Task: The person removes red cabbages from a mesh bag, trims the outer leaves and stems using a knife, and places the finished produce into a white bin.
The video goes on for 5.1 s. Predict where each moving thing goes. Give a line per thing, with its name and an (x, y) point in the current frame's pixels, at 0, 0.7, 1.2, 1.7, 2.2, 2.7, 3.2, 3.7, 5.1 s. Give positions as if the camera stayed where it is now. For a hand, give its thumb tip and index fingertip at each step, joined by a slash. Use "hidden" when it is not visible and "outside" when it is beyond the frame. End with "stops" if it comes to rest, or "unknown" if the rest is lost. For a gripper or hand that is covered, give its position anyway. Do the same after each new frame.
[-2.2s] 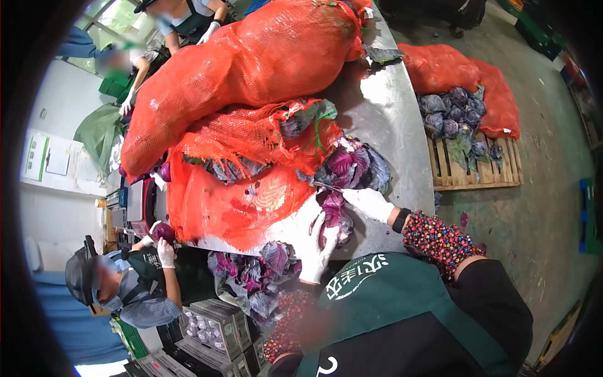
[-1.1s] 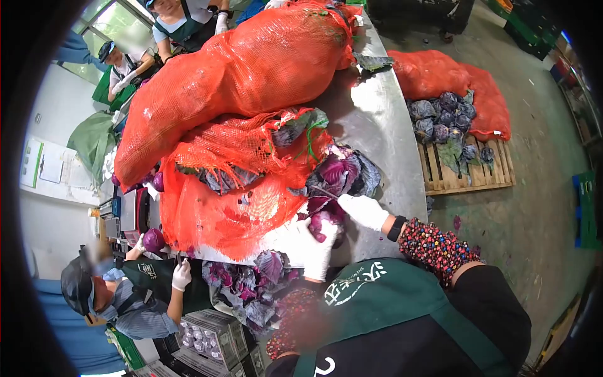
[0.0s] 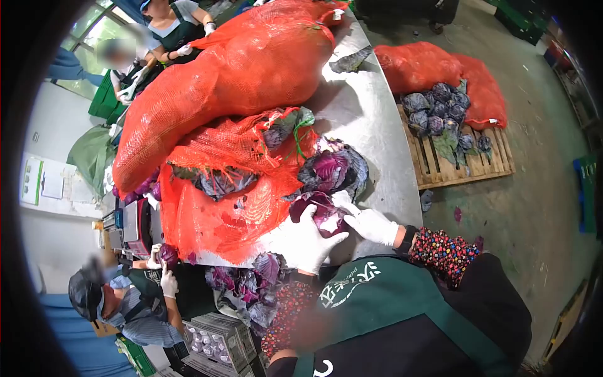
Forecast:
curved knife: (332, 207) (330, 211) (329, 183) (323, 217) (332, 184) (330, 185) (331, 182) (326, 183) hidden
red cabbage: (326, 220) (325, 217) (323, 236) (318, 230) (317, 230) (310, 233) (270, 229) (277, 231) (294, 231)
left hand: (338, 234)/(312, 209) (343, 229)/(314, 206) (337, 249)/(305, 223) (338, 235)/(304, 217) (329, 238)/(297, 221) (326, 247)/(297, 219) (282, 245)/(248, 218) (260, 245)/(266, 222) (326, 242)/(286, 216)
right hand: (351, 221)/(347, 216) (343, 219)/(338, 205) (340, 196)/(341, 188) (338, 230)/(334, 223) (341, 195)/(339, 189) (345, 193)/(342, 190) (337, 198)/(340, 181) (334, 205)/(337, 198) (317, 238)/(307, 209)

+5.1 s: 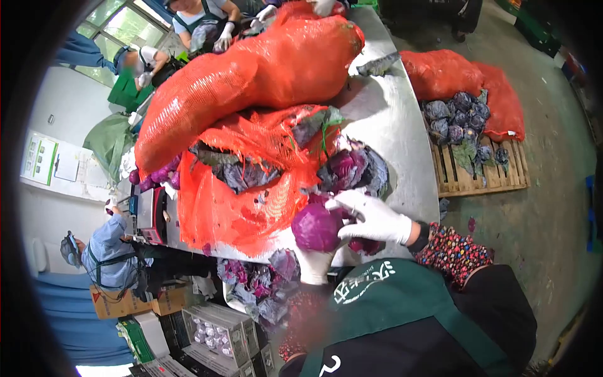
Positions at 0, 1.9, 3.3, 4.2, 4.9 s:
curved knife: hidden hidden (330, 190) (340, 158) hidden
red cabbage: (318, 228) (316, 228) (319, 227) (183, 204) (195, 175)
pile of loose cabbage leaves: (354, 173) (354, 173) (354, 173) (354, 173) (343, 184)
left hand: (348, 241)/(310, 213) (316, 237)/(313, 215) (335, 250)/(299, 207) (177, 201)/(174, 203) (383, 232)/(382, 197)
right hand: (341, 236)/(333, 207) (357, 218)/(357, 196) (331, 217)/(327, 204) (342, 174)/(339, 167) (355, 159)/(348, 145)

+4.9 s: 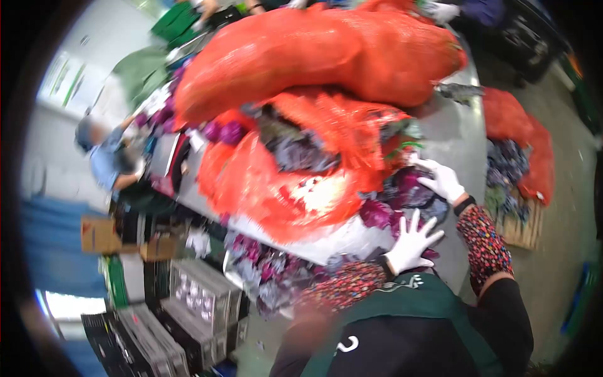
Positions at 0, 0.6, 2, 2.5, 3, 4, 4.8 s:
curved knife: hidden hidden (396, 152) (394, 149) (409, 157) (433, 170) (403, 239)
red cabbage: hidden hidden (366, 163) (364, 171) (365, 214) (395, 245) (374, 243)
pile of loose cabbage leaves: (407, 203) (291, 285) (282, 276) stops
large blue-grey leaf with stem: hidden hidden hidden hidden hidden (401, 196) (332, 189)
left hand: (426, 260)/(438, 228) (282, 288)/(272, 283) (348, 215)/(344, 200) (367, 178)/(349, 163) (364, 224)/(340, 210) (398, 255)/(378, 230) (380, 250)/(358, 222)
right hand: (422, 180)/(419, 163) (319, 280)/(305, 263) (392, 162)/(392, 145) (387, 168)/(390, 157) (365, 209)/(367, 186) (424, 192)/(431, 183) (412, 255)/(412, 236)

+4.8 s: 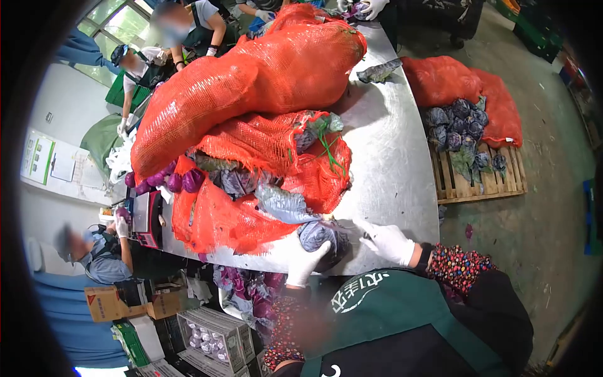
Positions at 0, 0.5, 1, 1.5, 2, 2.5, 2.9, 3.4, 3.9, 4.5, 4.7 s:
curved knife: (347, 227) (341, 226) (341, 217) (341, 209) (317, 229) (290, 252) (266, 271) (335, 212) (333, 211) (330, 210) (332, 188)
red cabbage: (320, 239) (320, 232) (325, 224) (324, 239) (320, 219) (320, 219) (320, 219) (322, 235) (325, 229) (331, 223) (336, 220)
large blue-grey leaf with stem: (285, 204) (288, 203) (283, 199) (286, 193) (284, 181) (185, 257) (267, 289) stops
small grey-purple cabbage leaf: hidden hidden hidden hidden (294, 256) (227, 291) (259, 329) hidden hidden hidden hidden
left hand: (329, 244)/(303, 224) (328, 238)/(307, 219) (337, 226)/(312, 215) (332, 255)/(305, 228) (298, 260)/(281, 245) (241, 292)/(222, 293) (284, 299)/(262, 297) (334, 253)/(299, 226) (334, 243)/(303, 217) (344, 235)/(315, 210) (347, 231)/(316, 209)
right hand: (362, 240)/(356, 222) (358, 227)/(355, 221) (350, 210)/(348, 206) (351, 221)/(354, 215) (343, 210)/(334, 185) (255, 262)/(229, 254) (281, 265)/(273, 261) (342, 226)/(342, 231) (342, 225)/(350, 234) (343, 217)/(339, 205) (347, 205)/(343, 197)

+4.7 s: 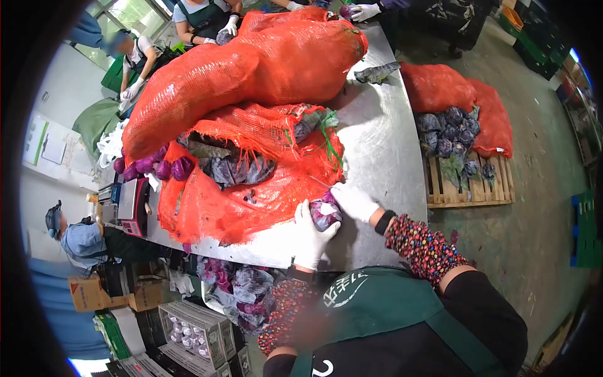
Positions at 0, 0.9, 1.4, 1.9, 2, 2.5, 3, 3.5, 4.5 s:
curved knife: (322, 183) hidden hidden (325, 210) (324, 212) (326, 216) (328, 221) (326, 226) (329, 195)
red cabbage: (325, 214) (324, 235) (310, 237) (321, 234) (321, 234) (296, 239) (317, 238) (329, 229) (340, 210)
purple cabbage leaf: hidden hidden hidden hidden hidden (355, 213) (354, 198) stops
left hand: (336, 226)/(306, 202) (335, 251)/(313, 217) (323, 249)/(293, 225) (335, 247)/(307, 219) (338, 247)/(311, 219) (301, 244)/(282, 226) (332, 253)/(301, 227) (348, 241)/(319, 214) (357, 221)/(328, 202)
right hand: (337, 201)/(333, 192) (329, 231)/(323, 212) (332, 227)/(334, 206) (335, 230)/(335, 229) (337, 231)/(336, 229) (358, 205)/(359, 197) (331, 237)/(331, 223) (344, 237)/(343, 212) (350, 207)/(347, 202)

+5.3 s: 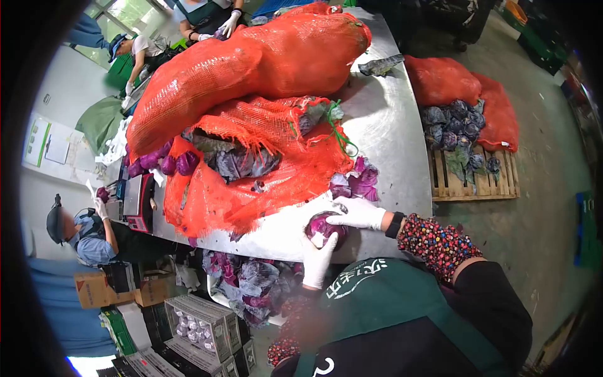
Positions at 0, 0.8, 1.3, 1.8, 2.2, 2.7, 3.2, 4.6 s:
curved knife: hidden hidden (343, 199) (342, 207) (361, 196) (339, 198) (316, 203) (334, 219)
red cabbage: (325, 231) (327, 225) (337, 237) (323, 243) (302, 235) (295, 236) (300, 236) (326, 211)
purple cabbage leaf: hidden hidden hidden hidden (362, 227) (342, 243) stops
left hand: (336, 237)/(307, 223) (337, 233)/(314, 215) (347, 255)/(325, 227) (332, 263)/(305, 241) (310, 242)/(286, 229) (264, 242)/(286, 224) (267, 244)/(286, 221) (339, 222)/(313, 199)
right hand: (330, 220)/(335, 204) (348, 197)/(348, 194) (343, 217)/(354, 214) (345, 215)/(350, 214) (364, 204)/(370, 204) (333, 209)/(335, 196) (322, 240)/(310, 205) (358, 217)/(355, 211)

